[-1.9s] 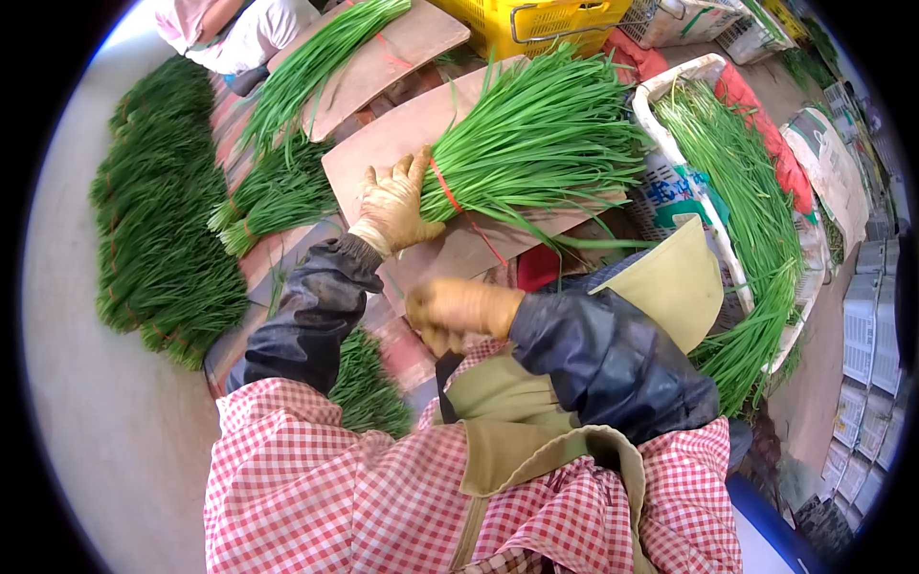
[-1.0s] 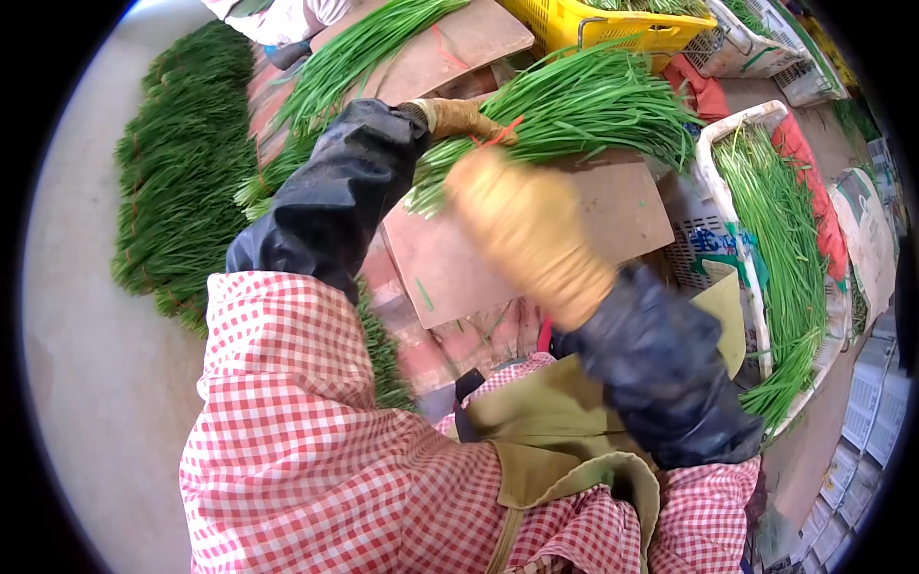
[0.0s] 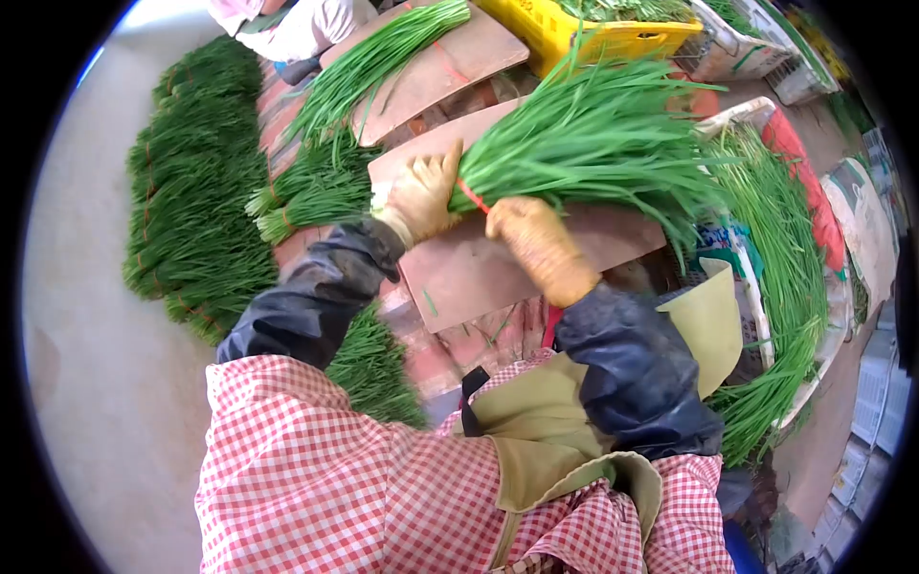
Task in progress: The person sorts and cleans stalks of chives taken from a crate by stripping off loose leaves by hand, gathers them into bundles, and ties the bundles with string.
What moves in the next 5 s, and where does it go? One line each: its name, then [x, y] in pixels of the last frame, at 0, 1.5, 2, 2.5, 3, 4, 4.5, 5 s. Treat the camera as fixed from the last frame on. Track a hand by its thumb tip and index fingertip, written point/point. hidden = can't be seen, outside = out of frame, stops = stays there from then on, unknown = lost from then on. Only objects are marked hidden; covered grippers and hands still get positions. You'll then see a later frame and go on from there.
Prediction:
chive bundle tied with red string: [567, 143] [321, 354] hidden hidden hidden hidden hidden hidden
length of red string: hidden hidden hidden [614, 519] [652, 542] [684, 333] [534, 177] [521, 171]
small bunch of chives: [764, 399] [764, 399] [764, 399] [764, 399] [764, 399] [764, 399] [772, 383] [791, 412]
left hand: [461, 215]/[453, 138] [279, 394]/[254, 361] [636, 288]/[638, 253] [734, 260]/[727, 216] [643, 186]/[628, 168] [712, 248]/[721, 256] [542, 119]/[527, 110] [814, 349]/[811, 326]
right hand: [495, 217]/[491, 234] [787, 398]/[789, 385] outside [633, 519]/[634, 517] [643, 542]/[642, 539] [786, 404]/[788, 383] [782, 360]/[817, 379] [794, 412]/[802, 418]

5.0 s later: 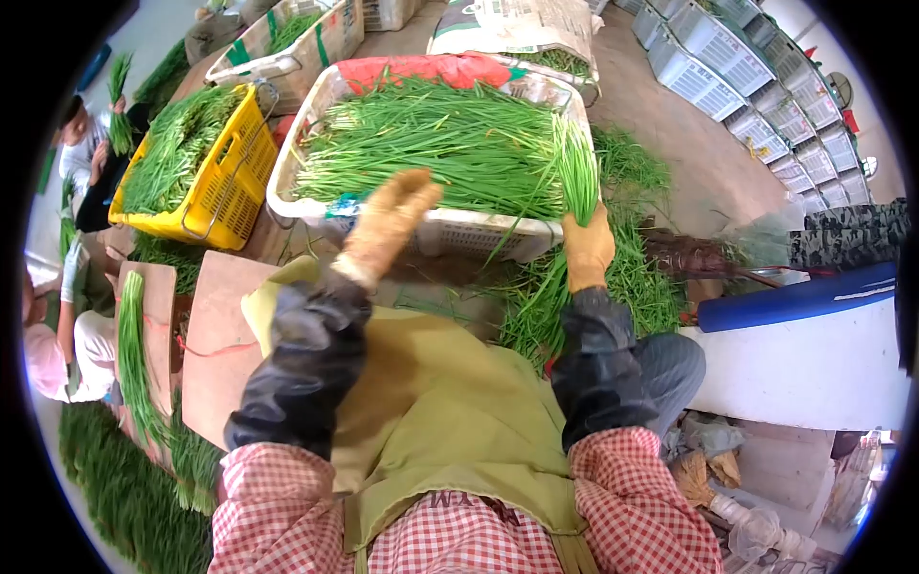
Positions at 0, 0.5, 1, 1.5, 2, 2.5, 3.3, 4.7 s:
small bunch of chives: [577, 215] [526, 243] [566, 264] [540, 264] [536, 305] [575, 314] [528, 272] [644, 287]
left hand: [435, 192]/[432, 177] [551, 243]/[545, 230] [565, 301]/[561, 288] [537, 282]/[553, 214] [526, 325]/[583, 261] [572, 346]/[591, 291] [513, 264]/[561, 273] [512, 255]/[502, 215]
right hand: [570, 215]/[593, 203] [543, 276]/[554, 250] [659, 217]/[662, 221] [672, 280]/[678, 270] [663, 251]/[665, 252] [665, 278]/[647, 268] [674, 265]/[633, 271] [724, 207]/[719, 209]

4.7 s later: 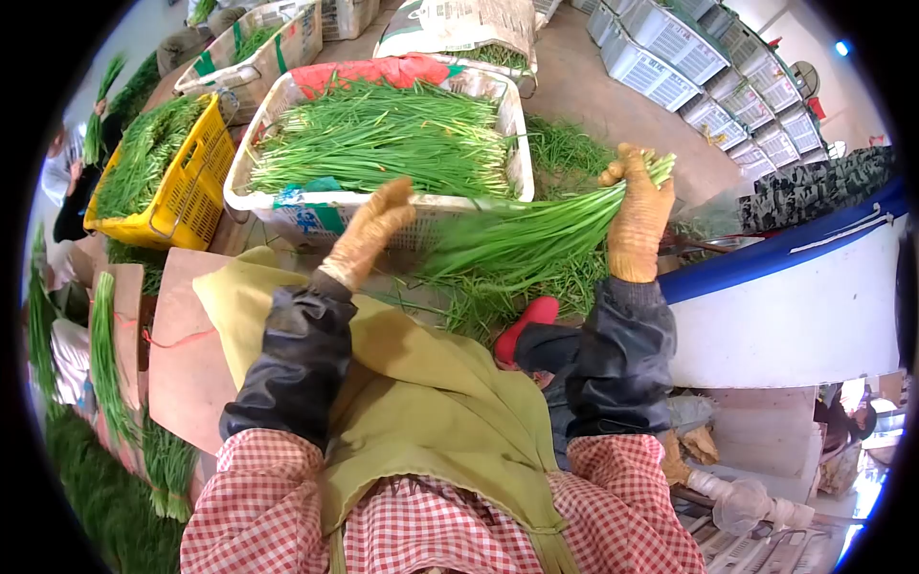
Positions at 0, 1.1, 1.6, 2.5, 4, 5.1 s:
small bunch of chives: [553, 232] [427, 276] [438, 308] [83, 406] hidden hidden
white crate of chives with red lining: [381, 146] [381, 146] [381, 146] [381, 146] [381, 146] [401, 178]
left hand: [420, 212]/[416, 183] [428, 233]/[474, 238] [411, 230]/[480, 244] [85, 370]/[90, 367] [210, 227]/[192, 208] [381, 204]/[380, 180]
right hand: [626, 145]/[623, 149] [437, 111]/[426, 107] [414, 174]/[411, 191] [169, 345]/[178, 331] [395, 227]/[395, 235] [600, 220]/[599, 228]

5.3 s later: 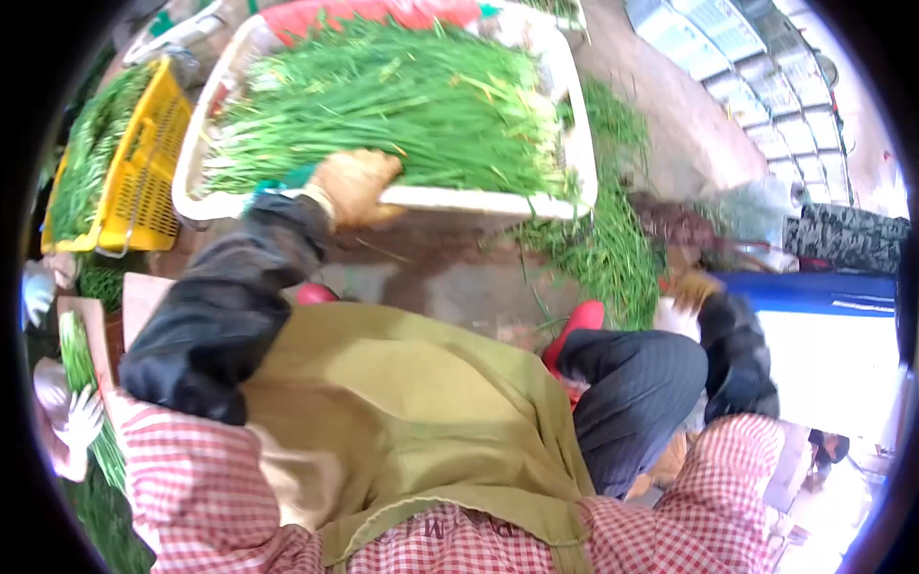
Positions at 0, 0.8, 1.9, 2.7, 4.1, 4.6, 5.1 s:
white crate of chives with red lining: [391, 118] [382, 116] [365, 110] [272, 105] [361, 140] stops
large bunch of untrimmed chives: hidden hidden hidden [285, 132] [293, 139] [322, 44] [550, 69]
left hand: [395, 207]/[388, 172] [360, 211]/[375, 174] [363, 223]/[364, 172] [319, 147]/[298, 146] [201, 134]/[241, 92] [182, 29]/outside unknown
right hand: [673, 274]/[672, 292] [578, 188]/[572, 185] [582, 178]/[604, 179] [299, 161]/[281, 112] [271, 198]/[258, 53] [284, 70]/[287, 35] unknown

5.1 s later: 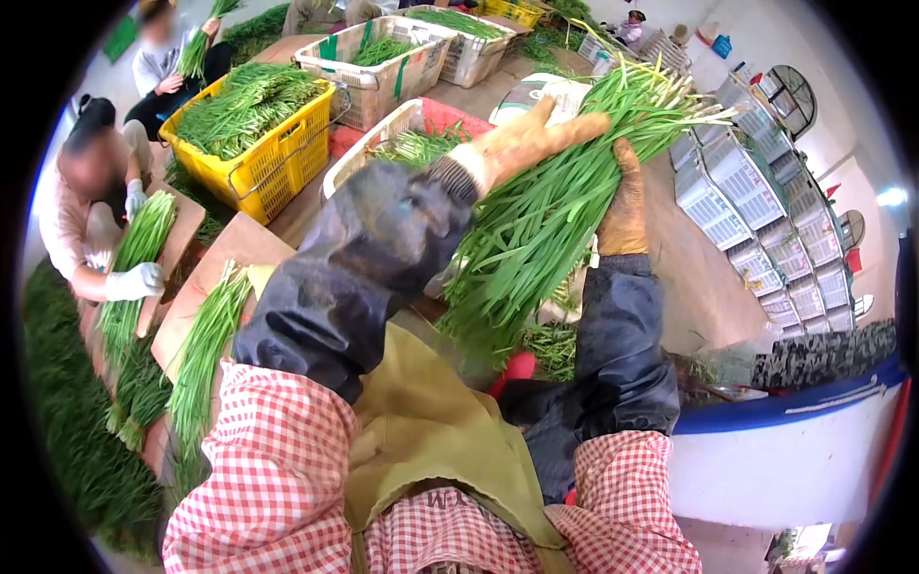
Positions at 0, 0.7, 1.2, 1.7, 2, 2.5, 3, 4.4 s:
large bunch of untrimmed chives: [560, 208] [503, 300] [503, 312] [600, 304] [616, 384] [602, 413] [562, 402] [512, 302]
left hand: [549, 152]/[590, 124] [504, 300]/[516, 298] [513, 313]/[517, 317] [609, 353]/[627, 357] [517, 448]/[514, 425] [372, 289]/[360, 289] [356, 252]/[351, 249] [527, 349]/[538, 365]
right hand: [619, 140]/[597, 125] [493, 292]/[524, 276] [482, 373]/[488, 363] [645, 404]/[648, 392] [696, 401]/[697, 392] [615, 401]/[616, 404] [581, 418]/[583, 421] [496, 401]/[518, 367]

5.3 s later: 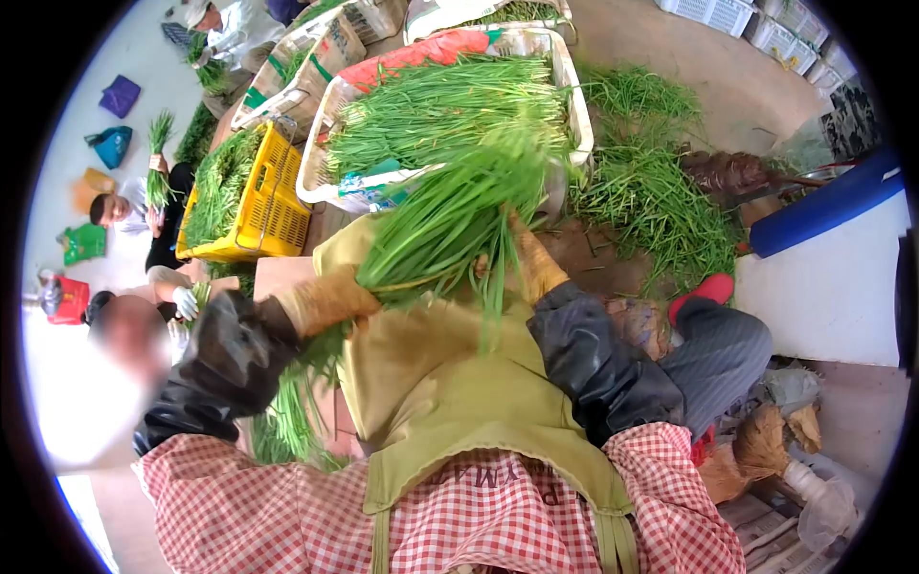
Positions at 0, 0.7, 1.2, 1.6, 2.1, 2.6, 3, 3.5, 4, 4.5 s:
large bunch of untrimmed chives: [452, 218] [519, 107] [654, 49] [469, 216] [525, 150] [526, 175] [451, 288] [421, 273] [415, 287] [392, 306]
left hand: [379, 311]/[381, 309] [383, 38]/[379, 40] outside [354, 238]/[376, 170] [455, 74]/[426, 77] [393, 226]/[374, 247] [352, 364]/[332, 381] [346, 358]/[357, 376] [340, 362]/[326, 384] [333, 392]/[332, 395]
right hand: [511, 207]/[486, 215] [563, 245]/[567, 247] [605, 187]/[489, 153] [626, 192]/[606, 178] [579, 291]/[580, 284] [583, 185]/[549, 177] [583, 189]/[575, 196] [580, 215]/[558, 221] [632, 224]/[642, 209] [524, 213]/[526, 230]

